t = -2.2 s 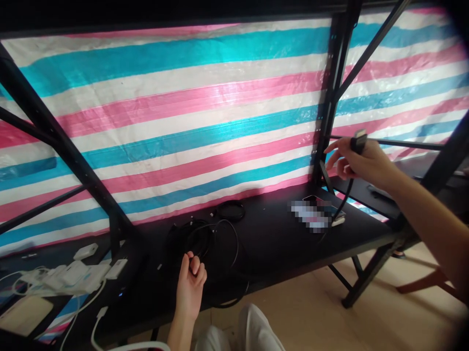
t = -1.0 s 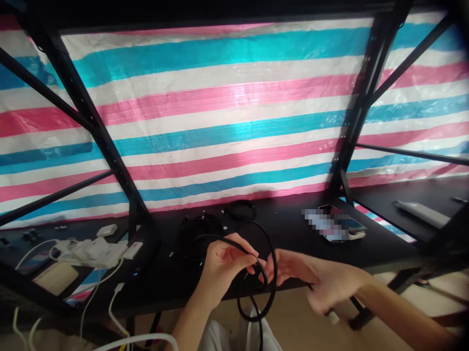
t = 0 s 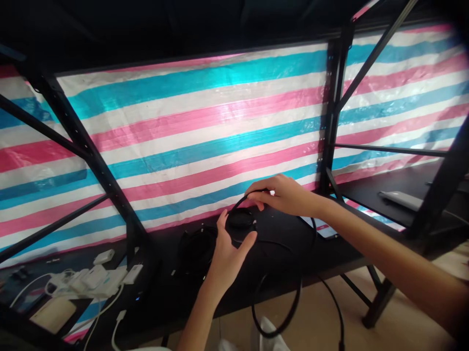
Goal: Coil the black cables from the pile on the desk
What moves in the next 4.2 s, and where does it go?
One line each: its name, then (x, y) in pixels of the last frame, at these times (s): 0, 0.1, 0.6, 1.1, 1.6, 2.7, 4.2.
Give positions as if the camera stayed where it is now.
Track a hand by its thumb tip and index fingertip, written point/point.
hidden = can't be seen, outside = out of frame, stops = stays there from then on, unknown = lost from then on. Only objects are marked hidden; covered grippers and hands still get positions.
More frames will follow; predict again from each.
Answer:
thick black HDMI cable: (282, 253) (284, 248) (275, 243) (277, 213) (254, 252) (249, 230) (268, 207)
left hand: (247, 231)/(228, 212) (256, 226)/(235, 209) (264, 243)/(292, 253) (252, 265)/(253, 264) (243, 218)/(248, 207) (234, 216)/(229, 216) (243, 261)/(240, 270)
right hand: (251, 193)/(246, 200) (247, 191)/(242, 198) (238, 186)/(232, 190) (287, 156)/(282, 157) (247, 235)/(237, 214) (269, 232)/(259, 220) (287, 181)/(277, 162)

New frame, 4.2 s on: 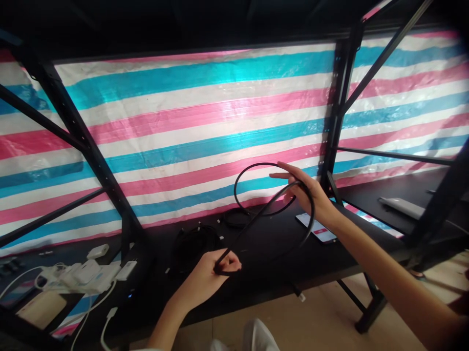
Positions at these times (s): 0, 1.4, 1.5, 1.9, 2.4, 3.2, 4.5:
thick black HDMI cable: (267, 210) (257, 227) (259, 222) (255, 210) (242, 207) (251, 198) (230, 212)
left hand: (239, 264)/(236, 273) (245, 224)/(243, 224) (240, 228)/(242, 231) (210, 225)/(216, 230) (189, 189)/(195, 197) (161, 192)/(170, 197) (205, 215)/(197, 204)
right hand: (289, 183)/(279, 163) (257, 190)/(261, 196) (265, 189)/(266, 191) (276, 204)/(273, 206) (269, 179)/(260, 196) (317, 179)/(308, 181) (254, 202)/(240, 197)

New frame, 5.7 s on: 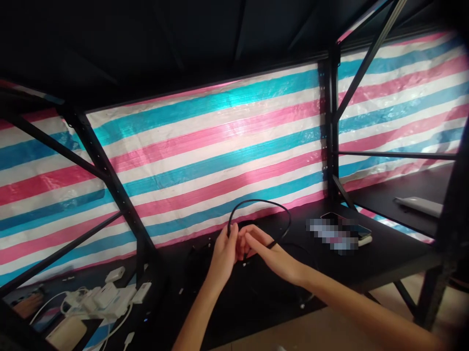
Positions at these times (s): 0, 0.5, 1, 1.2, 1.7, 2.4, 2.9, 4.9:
thick black HDMI cable: (262, 229) (253, 261) (246, 253) (245, 255) (251, 242) (244, 256) (249, 253) (241, 258)
left hand: (238, 225)/(242, 238) (252, 247)/(251, 249) (219, 237)/(224, 234) (230, 227)/(235, 226) unknown
right hand: (246, 234)/(240, 239) (230, 223)/(232, 201) (265, 199)/(261, 213) (262, 247)/(265, 236) (266, 233)/(266, 240) (259, 263)/(262, 246) (253, 243)/(256, 249) (250, 265)/(254, 242)

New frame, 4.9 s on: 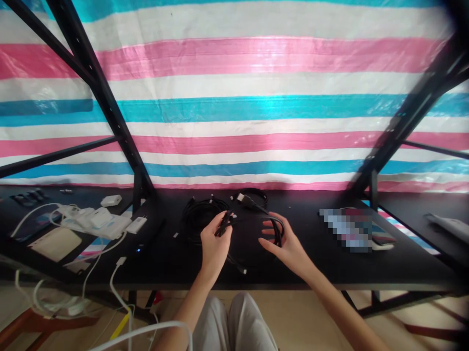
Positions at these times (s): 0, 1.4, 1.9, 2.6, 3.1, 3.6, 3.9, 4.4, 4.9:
thick black HDMI cable: (251, 229) (278, 275) (287, 260) (271, 270) (285, 262) (272, 242) (273, 244) (269, 264) (289, 268)
left hand: (232, 224)/(233, 214) (243, 242)/(249, 234) (264, 300)/(259, 276) (252, 250)/(252, 250) (240, 265)/(238, 258) (253, 250)/(238, 228) (247, 243)/(243, 230) (248, 245)/(249, 241) (269, 284)/(248, 222)
right hand: (261, 239)/(268, 215) (280, 243)/(282, 258) (301, 215)/(292, 211) (267, 273)/(259, 233) (294, 219)/(283, 218) (282, 221)/(272, 218) (288, 225)/(272, 217) (278, 244)/(265, 241) (289, 261)/(271, 254)

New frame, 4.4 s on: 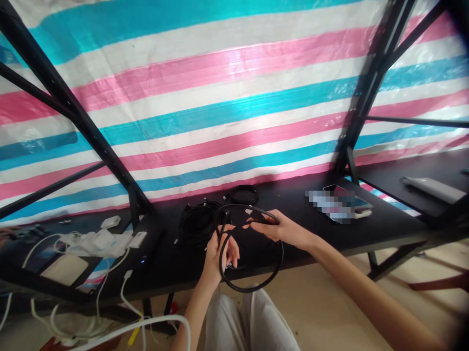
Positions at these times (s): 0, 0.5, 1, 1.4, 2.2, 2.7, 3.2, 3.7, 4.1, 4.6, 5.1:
thick black HDMI cable: (251, 246) (265, 244) (254, 244) (245, 224) (247, 235) (254, 225) (273, 221) (251, 231) (247, 233) (239, 240) (229, 253)
left hand: (231, 233)/(235, 231) (249, 260)/(227, 214) (233, 225)/(234, 239) (230, 237)/(215, 220) (235, 247)/(233, 249) (185, 239)/(191, 260) (180, 242)/(182, 245) (228, 247)/(247, 231) (204, 240)/(217, 237) (229, 224)/(237, 233) (223, 219)/(231, 219)
right hand: (253, 227)/(246, 227) (264, 239)/(250, 236) (260, 211)/(282, 227) (277, 206)/(285, 231) (276, 215)/(283, 234) (303, 202)/(292, 206) (371, 177)/(357, 187) (315, 172)/(303, 184) (297, 181)/(286, 188) (272, 224)/(268, 195) (272, 222)/(275, 227)

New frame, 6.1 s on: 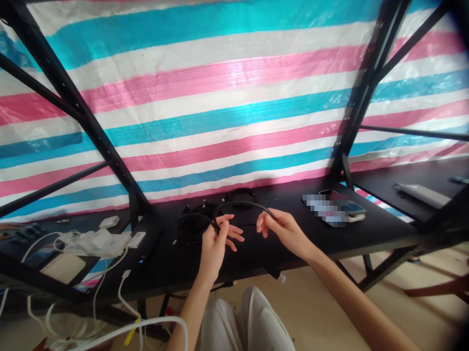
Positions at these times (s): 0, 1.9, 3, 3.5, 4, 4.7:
thick black HDMI cable: (242, 224) (216, 249) (211, 224) (237, 241) (246, 242) (250, 245)
left hand: (231, 220)/(234, 217) (212, 186)/(210, 180) (203, 189)/(214, 198) (213, 239)/(204, 229) (226, 240)/(235, 250) (248, 254)/(243, 274)

